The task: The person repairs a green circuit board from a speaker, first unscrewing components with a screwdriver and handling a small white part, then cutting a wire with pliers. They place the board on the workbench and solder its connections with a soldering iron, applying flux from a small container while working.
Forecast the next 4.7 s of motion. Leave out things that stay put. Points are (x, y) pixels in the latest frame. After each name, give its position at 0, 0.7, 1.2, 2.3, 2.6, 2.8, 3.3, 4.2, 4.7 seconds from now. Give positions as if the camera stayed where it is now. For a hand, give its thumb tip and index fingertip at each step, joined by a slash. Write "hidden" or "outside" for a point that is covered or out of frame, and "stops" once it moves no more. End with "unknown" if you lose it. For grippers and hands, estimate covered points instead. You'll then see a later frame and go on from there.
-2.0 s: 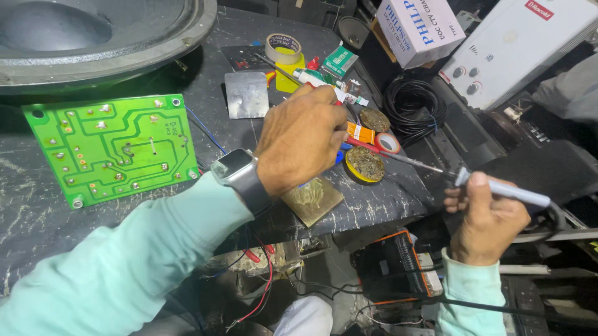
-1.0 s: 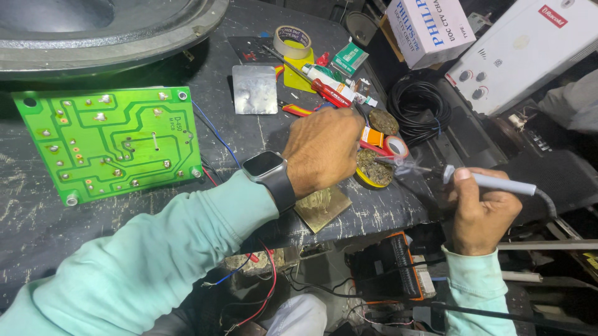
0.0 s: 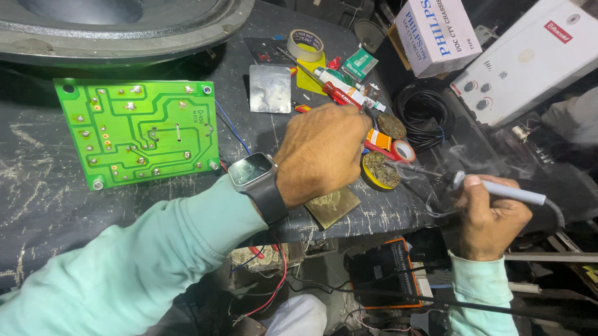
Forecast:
soldering iron with gray handle: (458, 181) (474, 169) (337, 120) (311, 145) (305, 148) (302, 153) stops
small solder wire tube with red end: hidden (168, 151) (4, 172) (84, 142) (85, 141) (87, 142) (91, 139) (100, 137) (110, 135)
left hand: (352, 148)/(352, 140) (207, 161)/(194, 152) (50, 178)/(32, 175) (119, 176)/(107, 161) (121, 175)/(108, 163) (123, 175)/(110, 168) (122, 172)/(113, 163) (133, 174)/(123, 164) (144, 172)/(133, 165)
right hand: (474, 179)/(472, 182) (499, 170)/(481, 178) (358, 119)/(353, 129) (326, 145)/(326, 143) (320, 148)/(321, 142) (316, 158)/(322, 147) (316, 162)/(323, 150) (314, 156)/(317, 151) (315, 160)/(316, 151)

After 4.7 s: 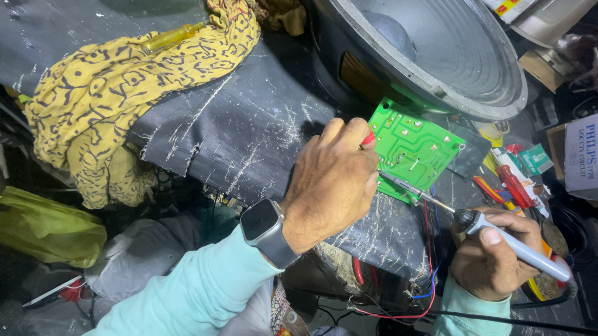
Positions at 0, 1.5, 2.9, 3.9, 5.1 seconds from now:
soldering iron with gray handle: (474, 222) (476, 221) (497, 222) (559, 285) (515, 238)
small solder wire tube with red end: (366, 142) (369, 163) (366, 158) (479, 269) (354, 177)
left hand: (372, 180)/(367, 170) (363, 194)/(359, 191) (372, 188)/(378, 175) (476, 309)/(471, 294) (373, 207)/(374, 195)
right hand: (490, 236)/(492, 228) (496, 235)/(492, 230) (525, 242)/(510, 234) (502, 294)/(578, 303) (557, 274)/(534, 253)

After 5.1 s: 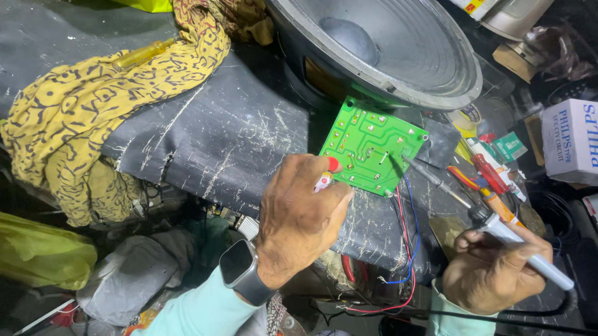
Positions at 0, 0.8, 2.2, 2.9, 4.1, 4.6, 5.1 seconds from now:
soldering iron with gray handle: (488, 221) (472, 213) (473, 200) (476, 202) (481, 202) stops
small solder wire tube with red end: (327, 175) (351, 171) (358, 166) (358, 165) (364, 171) hidden hidden
left hand: (347, 201)/(347, 190) (357, 207)/(351, 201) (358, 202)/(352, 197) (358, 200)/(353, 194) (362, 196)/(360, 195) stops
right hand: (527, 252)/(508, 235) (513, 215)/(497, 220) (509, 194)/(495, 193) (511, 206)/(502, 209) (523, 196)/(507, 214) (522, 206)/(510, 219) (519, 216)/(517, 220)

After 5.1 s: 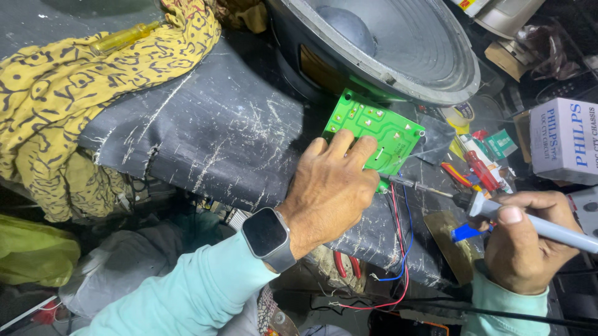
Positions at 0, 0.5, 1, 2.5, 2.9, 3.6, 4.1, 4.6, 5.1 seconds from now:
soldering iron with gray handle: (475, 203) (473, 204) (475, 197) (469, 197) (494, 216) (440, 257) (437, 259) (442, 261) (459, 235)
small solder wire tube with red end: hidden hidden hidden (347, 152) (342, 156) (341, 159) (339, 157) (339, 158) (360, 161)
left hand: (359, 190)/(357, 189) (358, 192)/(358, 188) (361, 188)/(360, 186) (349, 190)/(346, 176) (341, 188)/(337, 181) (342, 191)/(337, 182) (340, 191)/(333, 182) (339, 192)/(333, 184) (352, 196)/(354, 181)
right hand: (512, 213)/(509, 217) (504, 218)/(502, 209) (512, 206)/(505, 207) (511, 199)/(498, 209) (525, 235)/(515, 232) (444, 275)/(462, 266) (441, 275)/(459, 267) (444, 277)/(463, 269) (478, 256)/(479, 254)

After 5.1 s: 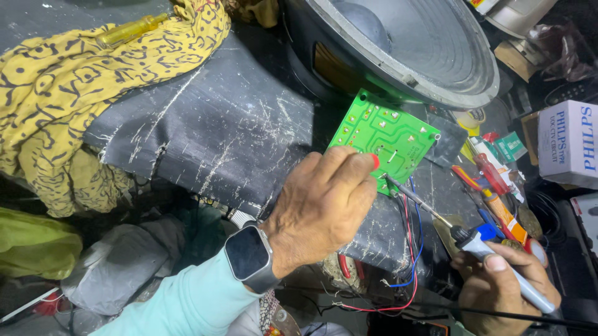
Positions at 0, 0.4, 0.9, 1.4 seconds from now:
soldering iron with gray handle: (469, 241) (468, 231) (478, 212) (479, 213)
left hand: (364, 200)/(367, 185) (385, 196)/(372, 197) (378, 190)/(371, 190) (380, 189)/(375, 188)
right hand: (489, 263)/(490, 261) (497, 243)/(492, 243) (518, 221)/(495, 226) (520, 219)/(497, 229)

